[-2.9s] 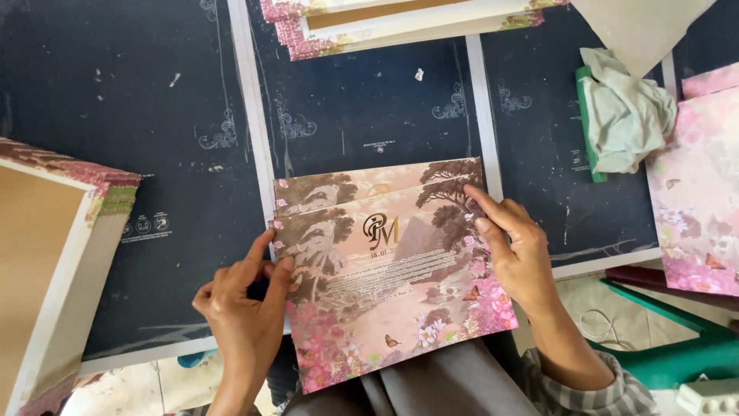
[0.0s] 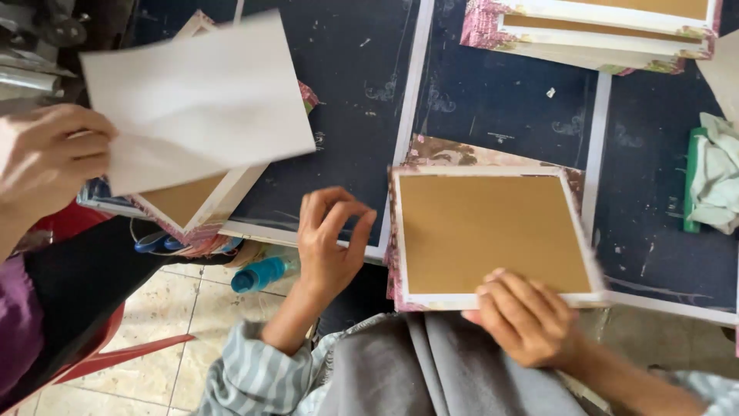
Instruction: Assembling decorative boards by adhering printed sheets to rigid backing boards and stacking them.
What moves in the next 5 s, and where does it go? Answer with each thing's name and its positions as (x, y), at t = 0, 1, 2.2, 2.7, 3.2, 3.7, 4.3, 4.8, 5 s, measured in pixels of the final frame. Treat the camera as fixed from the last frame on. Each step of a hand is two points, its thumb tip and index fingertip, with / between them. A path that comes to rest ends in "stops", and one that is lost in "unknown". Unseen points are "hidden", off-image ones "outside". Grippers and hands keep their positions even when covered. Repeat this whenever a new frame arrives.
pink printed sheet: (199, 104) (480, 48) (503, 213) (500, 214) (498, 222) (498, 212) stops
brown backing board: (494, 237) (490, 218) hidden hidden hidden hidden hidden hidden hidden
brown backing board: (606, 9) hidden hidden hidden hidden hidden hidden outside outside
left hand: (368, 204)/(366, 206) (444, 13)/outside (411, 189)/(404, 161) (407, 184)/(403, 154) (405, 184)/(395, 158) (411, 210)/(404, 184) (400, 239)/(387, 173) (364, 188)/(355, 172) (375, 131)/(356, 135)
right hand: (468, 309)/(488, 293) (401, 299)/(390, 253) (587, 210)/(594, 178) (580, 207)/(580, 177) (576, 208)/(576, 174) (587, 207)/(583, 171) (616, 148)/(616, 126) (572, 4)/outside (576, 4)/outside

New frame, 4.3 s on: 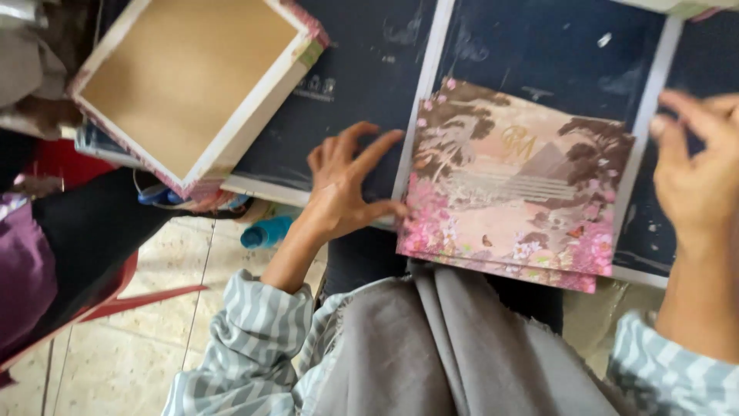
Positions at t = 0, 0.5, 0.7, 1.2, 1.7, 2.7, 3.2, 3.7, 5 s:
pink printed sheet: hidden (195, 33) (195, 33) (181, 44) (218, 60) outside outside (593, 179) (509, 182)
brown backing board: hidden outside outside outside (541, 147) (541, 147) (541, 147) (541, 147) hidden
left hand: (406, 207)/(397, 135) (371, 151)/(362, 132) (385, 86)/(364, 90) outside unknown
right hand: (660, 117)/(664, 90) outside outside outside (585, 205)/(636, 155) (566, 269)/(572, 250) (680, 122)/(669, 98) (725, 221)/(720, 235) (608, 184)/(614, 151)

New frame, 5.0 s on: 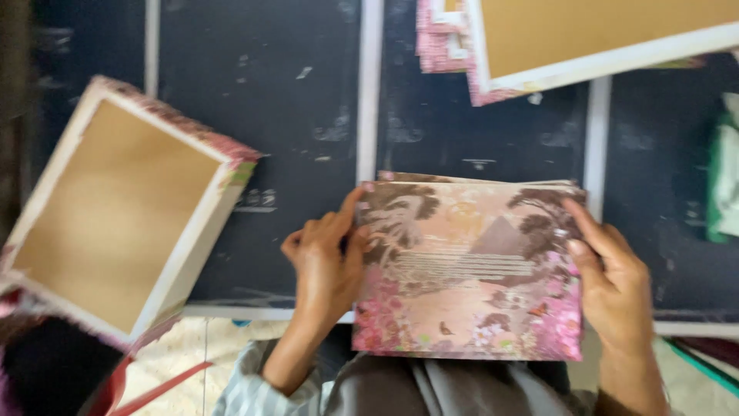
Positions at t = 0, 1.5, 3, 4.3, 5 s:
pink printed sheet: hidden (83, 207) (595, 354) (475, 279) (462, 281)
brown backing board: (600, 35) (624, 4) (493, 338) hidden hidden
left hand: (361, 233)/(361, 189) (270, 109)/(247, 112) (394, 323)/(373, 313) (370, 242)/(366, 202) (365, 240)/(355, 203)
right hand: (574, 242)/(573, 204) (601, 121)/(674, 61) unknown

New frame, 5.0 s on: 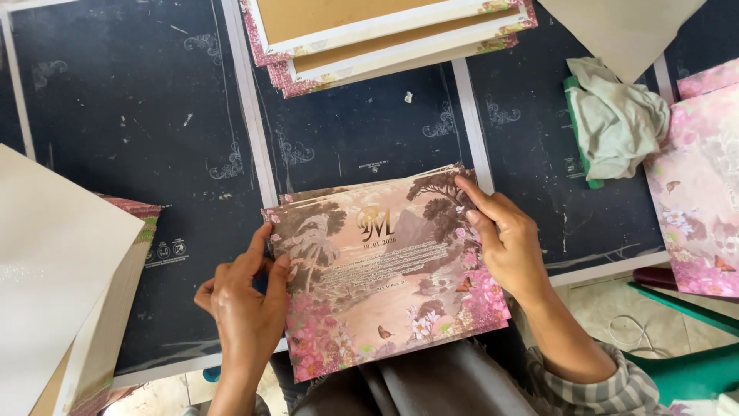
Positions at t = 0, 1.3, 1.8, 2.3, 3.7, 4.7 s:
pink printed sheet: (383, 277) (386, 261) hidden hidden hidden hidden
pink printed sheet: (52, 272) outside outside (463, 286) (402, 289) (405, 266)
brown backing board: (364, 16) outside (357, 411) outside hidden hidden
left hand: (284, 262)/(268, 228) (22, 162)/outside outside outside (278, 288)/(266, 250) (297, 306)/(281, 284)
right hand: (472, 213)/(464, 178) outside (421, 376)/(412, 353) (620, 226)/(611, 188) (475, 244)/(468, 201) (475, 244)/(471, 196)

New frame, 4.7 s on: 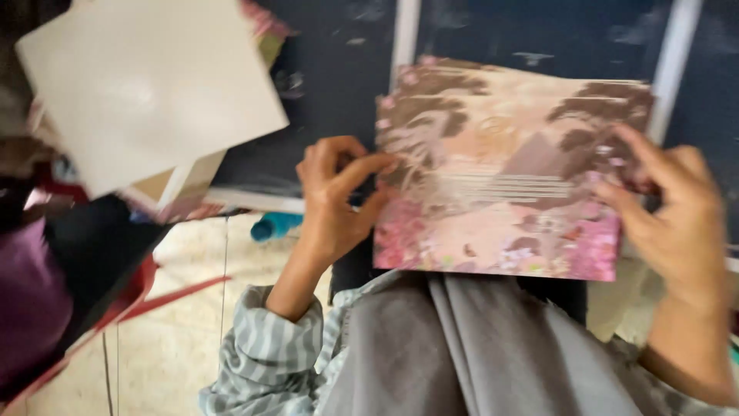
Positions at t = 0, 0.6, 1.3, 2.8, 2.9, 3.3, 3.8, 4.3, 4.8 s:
pink printed sheet: (502, 187) (510, 175) (481, 178) hidden hidden hidden hidden hidden hidden
pink printed sheet: (152, 83) (152, 83) (100, 106) (634, 244) (589, 217) (521, 183) (515, 179) (506, 189) (517, 173)
brown backing board: hidden hidden outside (520, 153) (520, 153) hidden hidden hidden hidden
left hand: (396, 181)/(389, 152) (389, 220)/(381, 174) (222, 14)/outside (351, 254)/(374, 255) (382, 190)/(387, 197) (384, 147)/(383, 120) (380, 138)/(379, 112) (376, 144)/(374, 119) (401, 171)/(388, 131)
right hand: (598, 187)/(624, 131) (620, 198)/(640, 139) outside unknown

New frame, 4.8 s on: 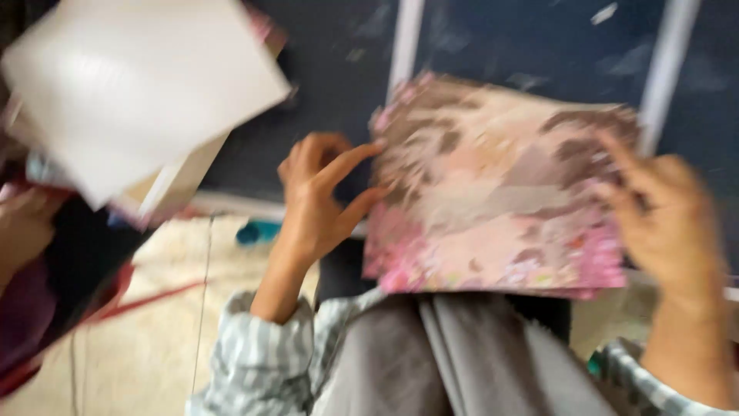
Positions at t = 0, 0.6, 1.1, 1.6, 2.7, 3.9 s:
pink printed sheet: (502, 196) (494, 197) (478, 206) (478, 206) (471, 185) (412, 146)
pale green cloth: outside outside outside (548, 68) outside hidden
left hand: (389, 188)/(377, 148) (387, 260)/(378, 180) (386, 255)/(378, 179) (384, 257)/(377, 180) (393, 193)/(358, 136) (324, 107)/(343, 112)
right hand: (602, 190)/(609, 139) (631, 207)/(649, 160) outside (552, 97)/(538, 69) (609, 191)/(620, 196) outside

